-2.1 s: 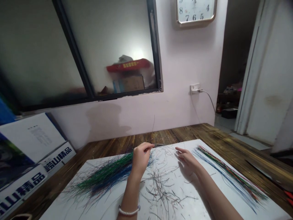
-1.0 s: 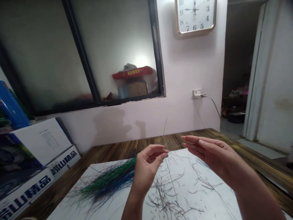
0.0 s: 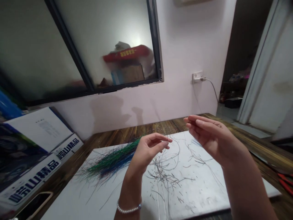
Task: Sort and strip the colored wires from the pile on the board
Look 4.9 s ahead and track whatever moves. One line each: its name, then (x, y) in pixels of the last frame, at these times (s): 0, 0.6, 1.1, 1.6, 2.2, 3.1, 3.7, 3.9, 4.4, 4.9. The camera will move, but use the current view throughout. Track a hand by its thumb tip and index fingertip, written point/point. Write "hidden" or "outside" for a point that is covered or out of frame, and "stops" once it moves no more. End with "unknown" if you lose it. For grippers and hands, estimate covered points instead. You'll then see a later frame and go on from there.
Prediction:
small bunch of thin reddish-brown wires: (168, 142) (168, 141) (167, 143) (182, 131) (182, 127) (156, 138) (125, 130) (125, 130) (124, 131) (122, 131)
left hand: (169, 142)/(170, 142) (170, 143)/(170, 146) (170, 145)/(168, 149) (178, 151)/(175, 154) (178, 146)/(173, 151) (155, 138)/(156, 138) (130, 130)/(129, 129) (129, 130)/(129, 130) (128, 131)/(128, 131) (125, 131)/(127, 133)
right hand: (195, 122)/(192, 117) (190, 124)/(187, 120) (191, 124)/(189, 119) (189, 125)/(187, 121) (186, 127)/(187, 123) (175, 133)/(173, 131) (161, 165)/(162, 165) (160, 164)/(162, 164) (164, 144)/(165, 144) (164, 162)/(163, 163)

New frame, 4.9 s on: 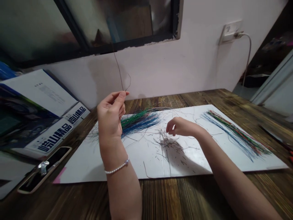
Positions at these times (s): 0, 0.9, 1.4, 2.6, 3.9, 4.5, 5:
small bunch of thin reddish-brown wires: (124, 92) (130, 95) (134, 94) (166, 105) (178, 106) (180, 105) (173, 110)
left hand: (127, 93)/(129, 94) (133, 94)/(136, 97) (137, 95)/(139, 97) (166, 107)/(168, 113) (145, 135)/(143, 134) (147, 134)/(145, 133) (146, 122)/(145, 121)
right hand: (168, 131)/(167, 132) (157, 140)/(158, 139) (158, 141)/(158, 139) (167, 106)/(167, 107) (178, 108)/(180, 107) (179, 108)/(181, 107) (172, 110)/(173, 111)

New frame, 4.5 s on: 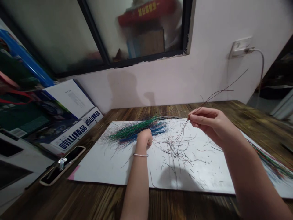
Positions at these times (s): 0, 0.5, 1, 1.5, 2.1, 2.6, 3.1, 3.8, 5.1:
small bunch of thin reddish-brown wires: (190, 116) (183, 119) (175, 119) (180, 117) (184, 115) (187, 114) (177, 121) (163, 110) (185, 114)
left hand: (155, 141)/(153, 139) (156, 128)/(154, 128) (174, 119)/(168, 119) (179, 120)/(173, 119) (182, 117)/(186, 121) (189, 123)/(188, 120) (177, 128)/(176, 132) (168, 110)/(166, 113) (191, 118)/(187, 122)
right hand: (189, 118)/(191, 118) (182, 119)/(183, 120) (174, 121)/(170, 117) (177, 119)/(176, 119) (185, 114)/(184, 117) (185, 117)/(186, 118) (181, 122)/(177, 123) (197, 123)/(196, 121) (210, 109)/(207, 98)

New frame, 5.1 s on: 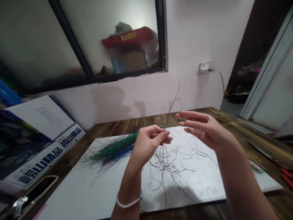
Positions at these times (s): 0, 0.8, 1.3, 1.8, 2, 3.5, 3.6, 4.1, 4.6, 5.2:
small bunch of thin reddish-brown wires: (165, 129) (147, 125) (124, 122) (100, 124) (93, 126) (55, 139) (57, 139) (58, 138) (61, 137) (65, 134)
left hand: (170, 132)/(167, 136) (152, 126)/(150, 131) (129, 123)/(129, 127) (105, 126)/(106, 124) (99, 128)/(101, 126) (63, 141)/(65, 138) (63, 140)/(66, 137) (66, 139)/(68, 136) (68, 138)/(69, 135) (72, 134)/(73, 133)
right hand: (184, 123)/(182, 113) (187, 133)/(187, 131) (176, 136)/(176, 135) (156, 143)/(149, 144) (138, 145)/(136, 144) (130, 157)/(127, 151) (130, 158)/(127, 151) (131, 157)/(127, 151) (133, 157)/(127, 152) (158, 150)/(155, 150)

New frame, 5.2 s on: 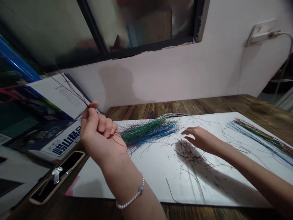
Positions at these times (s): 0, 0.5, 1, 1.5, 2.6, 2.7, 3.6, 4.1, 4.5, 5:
small bunch of thin reddish-brown wires: (88, 106) (95, 100) (109, 94) (121, 90) (123, 88) (122, 89) (116, 91) (124, 89) (138, 88) (151, 84)
left hand: (97, 108)/(99, 106) (103, 104)/(106, 100) (117, 99)/(119, 95) (126, 94)/(132, 90) (128, 92)/(134, 88) (127, 93)/(133, 89) (118, 95)/(127, 92) (128, 93)/(136, 89) (142, 91)/(149, 89) (156, 89)/(160, 86)
right hand: (186, 137)/(180, 136) (187, 145)/(181, 149) (192, 134)/(188, 128) (179, 131)/(176, 124) (157, 140)/(154, 134) (164, 137)/(161, 134) (203, 151)/(202, 153) (197, 156)/(194, 159) (181, 157)/(183, 156) (187, 151)/(187, 152)

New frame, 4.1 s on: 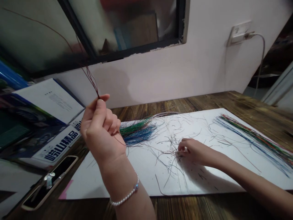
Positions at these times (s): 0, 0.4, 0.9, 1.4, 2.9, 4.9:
small bunch of thin reddish-brown wires: (99, 98) (112, 96) (122, 92) (17, 123) outside hidden
bundle of green wires: (130, 128) (130, 128) (130, 128) (115, 134) (110, 121) (109, 157)
left hand: (105, 101)/(110, 97) (117, 98)/(122, 96) (127, 97)/(131, 94) (46, 125)/(45, 118) outside unknown
right hand: (183, 153)/(180, 155) (169, 154)/(172, 154) (174, 148)/(175, 149) (124, 142)/(123, 137) (133, 126)/(127, 124) (134, 147)/(127, 150)

